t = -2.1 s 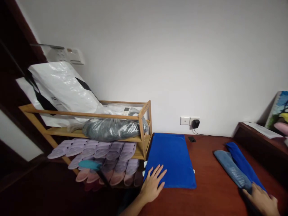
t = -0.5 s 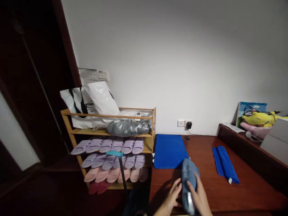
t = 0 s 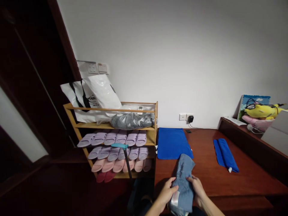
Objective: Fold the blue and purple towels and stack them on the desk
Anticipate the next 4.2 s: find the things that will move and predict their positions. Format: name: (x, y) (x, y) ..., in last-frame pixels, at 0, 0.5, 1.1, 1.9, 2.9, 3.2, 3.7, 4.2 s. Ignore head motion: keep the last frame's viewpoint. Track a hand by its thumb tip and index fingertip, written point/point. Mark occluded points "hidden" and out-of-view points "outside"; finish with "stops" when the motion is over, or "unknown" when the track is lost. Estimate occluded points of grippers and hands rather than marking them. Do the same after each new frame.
grey-blue HAPPY LIFE towel: (184, 185) (183, 180) (192, 184) (188, 180) (199, 180) (198, 180) (197, 182) (198, 179)
left hand: (178, 186)/(177, 177) (172, 176)/(175, 171) (166, 188)/(170, 185) (175, 180)/(173, 168) (173, 181)/(171, 169) (170, 187)/(170, 177) (158, 168)/(154, 171) (155, 154)/(154, 154)

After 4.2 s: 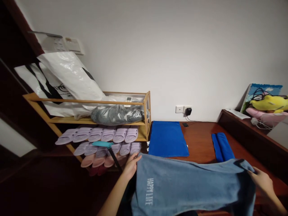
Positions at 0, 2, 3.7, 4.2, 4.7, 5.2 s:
grey-blue HAPPY LIFE towel: (193, 185) (186, 165) (192, 167) (198, 168) (216, 165) (177, 177)
left hand: (143, 156)/(142, 155) (153, 142)/(150, 136) (190, 142)/(188, 139) (189, 129)/(188, 131) (173, 119)/(170, 119) (138, 122)/(135, 123)
right hand: (249, 170)/(249, 169) (222, 148)/(228, 141) unknown

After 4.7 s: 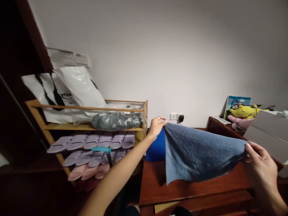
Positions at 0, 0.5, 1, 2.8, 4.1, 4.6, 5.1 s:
grey-blue HAPPY LIFE towel: (200, 153) (173, 163) (171, 157) (166, 167) (166, 168) (165, 168) (165, 170)
left hand: (169, 121)/(166, 121) (144, 123)/(140, 125) (144, 133)/(143, 131) (152, 139)/(152, 137) (140, 195)/(147, 190) (140, 188)/(143, 190) (143, 203)/(141, 202)
right hand: (246, 146)/(247, 141) (212, 138)/(209, 135) (206, 137)/(205, 135) (176, 141)/(177, 139) (193, 196)/(189, 187) (199, 191)/(194, 183) (190, 195)/(188, 189)

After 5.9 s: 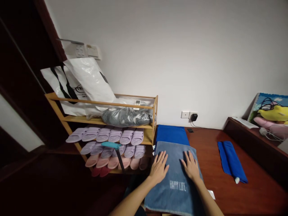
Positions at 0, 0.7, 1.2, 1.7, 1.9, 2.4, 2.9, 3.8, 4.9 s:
grey-blue HAPPY LIFE towel: (176, 177) (176, 175) (178, 191) (179, 197) (180, 200) (183, 206) (188, 196) (178, 164) (177, 165)
bright blue towel: (172, 134) (172, 134) (175, 143) (177, 155) (178, 158) stops
left hand: (169, 165)/(169, 154) (169, 156)/(169, 147) (170, 172)/(170, 160) (164, 175)/(166, 167) (164, 172)/(165, 166) (159, 179)/(157, 174) (152, 157)/(147, 161) (163, 135)/(161, 133) (168, 189)/(171, 172)
right hand: (182, 161)/(186, 152) (183, 158)/(186, 150) (186, 176)/(190, 165) (204, 187)/(203, 176) (203, 183)/(205, 179) (222, 194)/(222, 193) (244, 177)/(246, 183) (194, 143)/(197, 141) (187, 183)/(188, 172)

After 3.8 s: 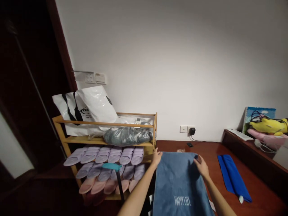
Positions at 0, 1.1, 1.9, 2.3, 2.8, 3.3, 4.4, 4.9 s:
grey-blue HAPPY LIFE towel: (180, 185) (179, 186) (179, 186) (179, 185) (179, 179) (174, 162) (175, 157) (175, 157)
bright blue towel: (179, 178) (179, 178) outside outside (182, 215) (177, 184) (179, 176) (179, 176)
bright blue towel: (233, 176) (233, 176) (233, 176) (233, 176) (233, 176) (233, 176) (231, 172) (214, 205)
left hand: (164, 154)/(162, 151) outside/(173, 194) outside/(172, 199) outside/(166, 211) outside/(166, 205) (164, 190)/(164, 178) (166, 184)/(167, 173) (174, 189)/(174, 188)
right hand: (194, 160)/(196, 157) (190, 207)/(191, 194) (192, 208)/(195, 193) outside/(201, 214) outside/(200, 208) (191, 191)/(191, 178) (238, 186)/(246, 188) outside

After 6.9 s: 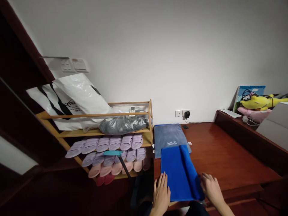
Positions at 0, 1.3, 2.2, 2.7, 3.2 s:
bright blue towel: (180, 174) (188, 178) (193, 178) (193, 179) (194, 173)
left hand: (167, 188)/(168, 175) (173, 190)/(171, 176) (167, 200)/(167, 185) (155, 171)/(153, 168) (155, 163)/(151, 169)
right hand: (201, 182)/(198, 179) (194, 185)/(193, 173) (212, 174)/(211, 166) (231, 168)/(234, 166) (235, 161)/(235, 161)

